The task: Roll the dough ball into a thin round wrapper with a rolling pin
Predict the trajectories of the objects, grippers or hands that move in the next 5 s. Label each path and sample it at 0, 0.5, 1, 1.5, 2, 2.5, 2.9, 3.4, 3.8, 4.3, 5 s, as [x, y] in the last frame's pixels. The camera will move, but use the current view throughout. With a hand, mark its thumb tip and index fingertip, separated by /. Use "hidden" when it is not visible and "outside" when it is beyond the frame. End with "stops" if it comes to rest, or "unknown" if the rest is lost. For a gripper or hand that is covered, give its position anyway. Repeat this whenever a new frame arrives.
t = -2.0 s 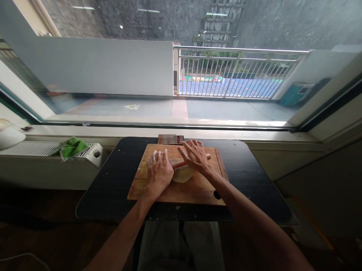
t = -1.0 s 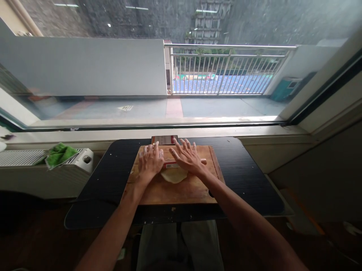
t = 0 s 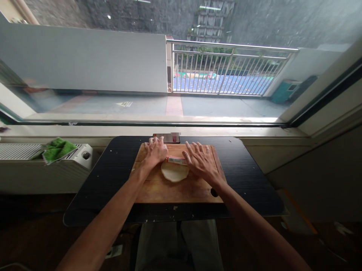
wooden rolling pin: [176, 160] [175, 157] [176, 159] [176, 154] [176, 160] [176, 157] [175, 160] [176, 155] [176, 158] [176, 157] [176, 171]
left hand: [164, 144]/[162, 137] [163, 138]/[162, 135] [163, 146]/[161, 139] [164, 138]/[162, 132] [163, 148]/[161, 139] [164, 145]/[163, 137] [162, 154]/[160, 141] [165, 145]/[162, 134] [166, 152]/[165, 142] [168, 145]/[166, 136] [165, 168]/[164, 159]
right hand: [184, 153]/[186, 143] [181, 142]/[184, 132] [181, 149]/[184, 137] [182, 139]/[184, 131] [181, 150]/[184, 139] [180, 148]/[183, 136] [180, 156]/[183, 142] [178, 143]/[182, 132] [178, 152]/[182, 139] [178, 144]/[181, 132] [179, 177]/[182, 159]

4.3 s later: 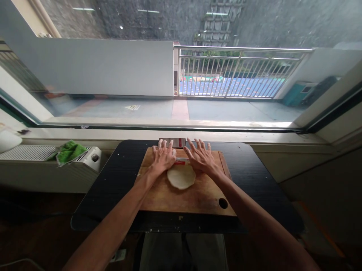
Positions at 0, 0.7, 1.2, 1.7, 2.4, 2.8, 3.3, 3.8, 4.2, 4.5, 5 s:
wooden rolling pin: [182, 162] [182, 178] [181, 172] [180, 174] [180, 172] [180, 173] [180, 172] [180, 172] [179, 172] [180, 172] [180, 166]
left hand: [173, 150]/[172, 140] [170, 174]/[170, 164] [168, 161]/[168, 158] [168, 162]/[170, 160] [170, 162]/[170, 161] [170, 161]/[170, 160] [170, 162]/[171, 160] [169, 161]/[171, 160] [170, 161]/[171, 160] [169, 161]/[170, 158] [170, 157]/[171, 149]
right hand: [185, 149]/[187, 137] [185, 184]/[188, 165] [180, 155]/[176, 154] [179, 157]/[174, 158] [177, 156]/[176, 158] [179, 158]/[179, 160] [179, 161]/[181, 156] [179, 160]/[180, 156] [178, 161]/[180, 156] [182, 154]/[181, 154] [187, 156]/[186, 146]

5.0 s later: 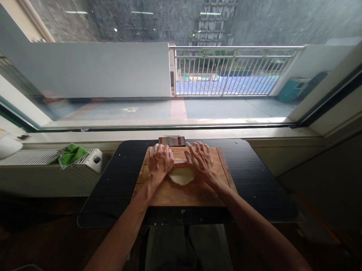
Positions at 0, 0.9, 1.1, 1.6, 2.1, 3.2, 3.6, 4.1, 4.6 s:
wooden rolling pin: [180, 163] [181, 161] [181, 158] [181, 158] [180, 166] [187, 151] [188, 146] [192, 144] [192, 144]
left hand: [170, 156]/[170, 147] [170, 150]/[170, 142] [171, 144]/[169, 137] [172, 147]/[170, 140] [172, 158]/[174, 149] [156, 155]/[158, 149] [184, 159]/[182, 154] [189, 159]/[183, 157] [182, 157]/[176, 155]
right hand: [186, 154]/[185, 144] [182, 150]/[185, 140] [181, 142]/[183, 134] [181, 145]/[183, 137] [183, 168]/[186, 154] [191, 156]/[192, 153] [192, 154]/[194, 153] [196, 152]/[198, 153] [195, 152]/[197, 152]

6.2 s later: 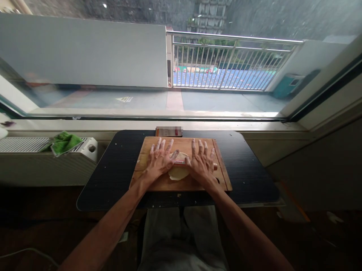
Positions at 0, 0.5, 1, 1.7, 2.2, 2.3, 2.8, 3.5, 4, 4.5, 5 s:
wooden rolling pin: [183, 163] [183, 155] [182, 160] [182, 157] [182, 157] [182, 159] [182, 155] [182, 163] [180, 152] [181, 164] [181, 152]
right hand: [187, 157]/[193, 137] [186, 142]/[190, 129] [187, 152]/[190, 135] [187, 148]/[190, 132] [183, 149]/[189, 134] [184, 152]/[190, 135] [183, 140]/[190, 128] [184, 154]/[189, 138] [181, 136]/[186, 126] [183, 155]/[186, 139] [181, 136]/[183, 126]

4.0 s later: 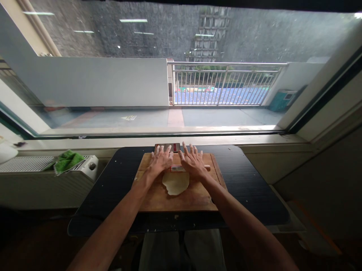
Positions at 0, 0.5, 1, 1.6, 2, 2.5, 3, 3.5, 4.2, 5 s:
wooden rolling pin: [179, 169] [180, 181] [180, 168] [178, 172] [179, 166] [179, 170] [178, 166] [179, 166] [178, 165] [179, 169]
left hand: [172, 153]/[170, 147] [170, 171]/[171, 159] [172, 153]/[171, 142] [172, 162]/[173, 149] [172, 148]/[172, 137] [173, 157]/[172, 145] [173, 150]/[172, 139] [172, 151]/[170, 142] [169, 153]/[170, 143] [166, 161]/[167, 152]
right hand: [179, 152]/[184, 142] [181, 171]/[183, 155] [179, 152]/[181, 142] [178, 163]/[180, 150] [178, 148]/[179, 138] [176, 158]/[180, 148] [177, 149]/[180, 139] [176, 151]/[181, 143] [177, 147]/[179, 140] [187, 163]/[187, 152]

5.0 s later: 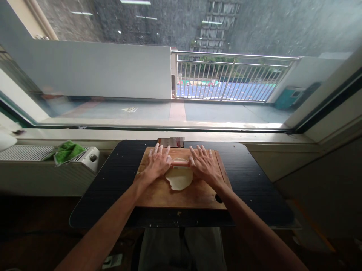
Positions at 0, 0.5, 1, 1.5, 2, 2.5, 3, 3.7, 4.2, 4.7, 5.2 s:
wooden rolling pin: [181, 164] [180, 158] [180, 166] [180, 159] [180, 166] [180, 162] [180, 160] [179, 168] [198, 148] [193, 157] [190, 160]
left hand: [168, 156]/[169, 147] [171, 146]/[170, 139] [171, 157]/[172, 146] [172, 146]/[173, 136] [172, 159]/[172, 146] [171, 152]/[171, 144] [170, 149]/[170, 139] [162, 163]/[165, 156] [170, 152]/[170, 148] unknown
right hand: [190, 158]/[190, 147] [185, 143]/[187, 136] [186, 157]/[189, 147] [182, 146]/[187, 137] [185, 159]/[187, 148] [181, 151]/[186, 140] [180, 148]/[185, 140] [191, 174]/[185, 161] [198, 163]/[198, 159] [190, 172]/[191, 170] [187, 177]/[190, 173]

